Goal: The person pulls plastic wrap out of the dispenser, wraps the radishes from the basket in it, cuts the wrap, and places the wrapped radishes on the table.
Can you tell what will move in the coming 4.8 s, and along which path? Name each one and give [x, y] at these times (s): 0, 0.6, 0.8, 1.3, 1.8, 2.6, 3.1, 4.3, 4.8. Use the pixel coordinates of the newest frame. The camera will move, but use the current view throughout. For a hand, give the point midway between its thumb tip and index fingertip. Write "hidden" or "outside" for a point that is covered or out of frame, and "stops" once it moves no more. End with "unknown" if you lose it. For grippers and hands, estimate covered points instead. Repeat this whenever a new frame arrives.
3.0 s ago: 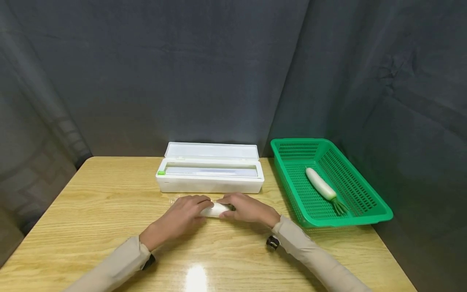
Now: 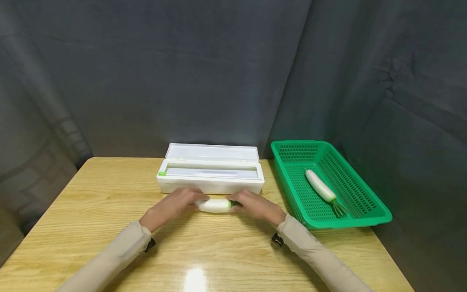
left hand: [205, 206] [207, 202] [210, 206] [212, 205] [211, 203] [193, 200] [188, 205] [209, 206] [210, 206]
right hand: [229, 209] [225, 205] [225, 204] [225, 204] [228, 201] [232, 205] [232, 205] [239, 191] [250, 179]

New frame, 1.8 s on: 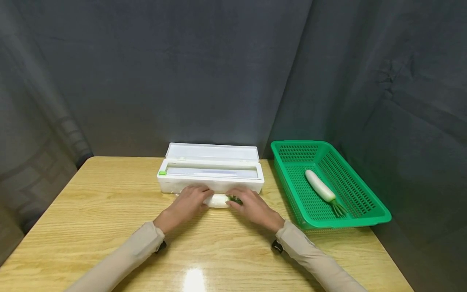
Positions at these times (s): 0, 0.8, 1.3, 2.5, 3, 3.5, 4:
white radish wrapped in plastic: [217, 200] [214, 202] [213, 201] [219, 201] [218, 203] [214, 203] [190, 184]
left hand: [211, 202] [193, 200] [188, 205] [209, 205] [210, 205] [207, 206] [184, 189]
right hand: [228, 200] [232, 204] [232, 204] [239, 191] [250, 179] [255, 178] [255, 178]

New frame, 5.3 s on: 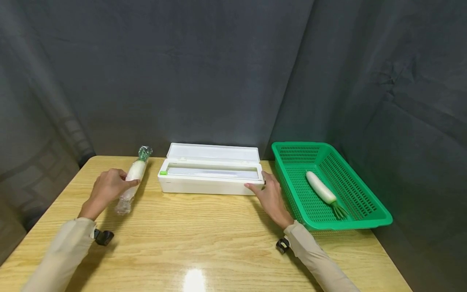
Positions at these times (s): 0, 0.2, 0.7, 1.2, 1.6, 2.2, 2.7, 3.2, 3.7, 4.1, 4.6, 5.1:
left hand: [133, 185] [134, 187] [138, 192] [140, 179] [156, 166] [177, 171] [180, 175] [180, 175] [179, 174] [179, 171] [179, 167] [177, 164]
right hand: [256, 178] [256, 178] [257, 178] [257, 178] [256, 179] [257, 179] [255, 178] [249, 176] [244, 178] [247, 177] [246, 175] [249, 172]

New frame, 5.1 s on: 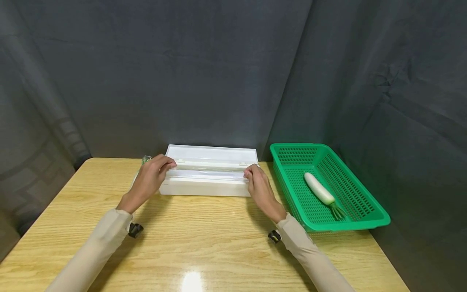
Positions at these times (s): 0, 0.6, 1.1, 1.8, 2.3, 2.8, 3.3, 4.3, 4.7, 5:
clear plastic wrap sheet: [209, 173] [210, 171] [210, 170] [210, 168] [210, 167] [210, 168] [211, 168] [209, 172] [209, 176] [209, 192]
left hand: [175, 166] [172, 166] [168, 165] [166, 159] [161, 160] [160, 156] [157, 154] [152, 160] [152, 170] [153, 200]
right hand: [248, 174] [251, 175] [253, 176] [256, 171] [259, 169] [262, 168] [266, 168] [267, 174] [266, 182] [263, 209]

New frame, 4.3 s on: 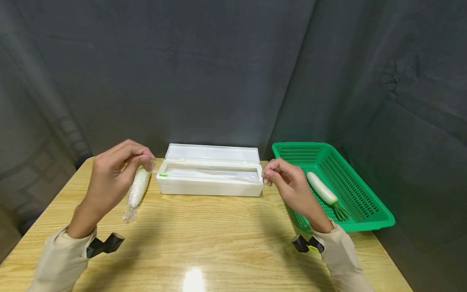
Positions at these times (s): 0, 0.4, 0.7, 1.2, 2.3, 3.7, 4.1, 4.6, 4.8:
clear plastic wrap sheet: [209, 172] [209, 176] [209, 193] [209, 213] [209, 218] [208, 224] stops
left hand: [151, 160] [151, 170] [152, 200] [160, 237] [169, 256] [170, 266] [173, 258] [174, 219] [170, 201]
right hand: [268, 174] [268, 182] [264, 210] [258, 238] [247, 257] [245, 259] [243, 250] [241, 234] [242, 216]

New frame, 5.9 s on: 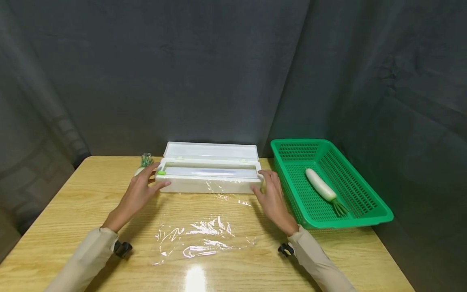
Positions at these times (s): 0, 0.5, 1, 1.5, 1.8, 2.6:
right hand: [257, 181] [259, 180] [269, 176] [298, 162] [312, 155] unknown

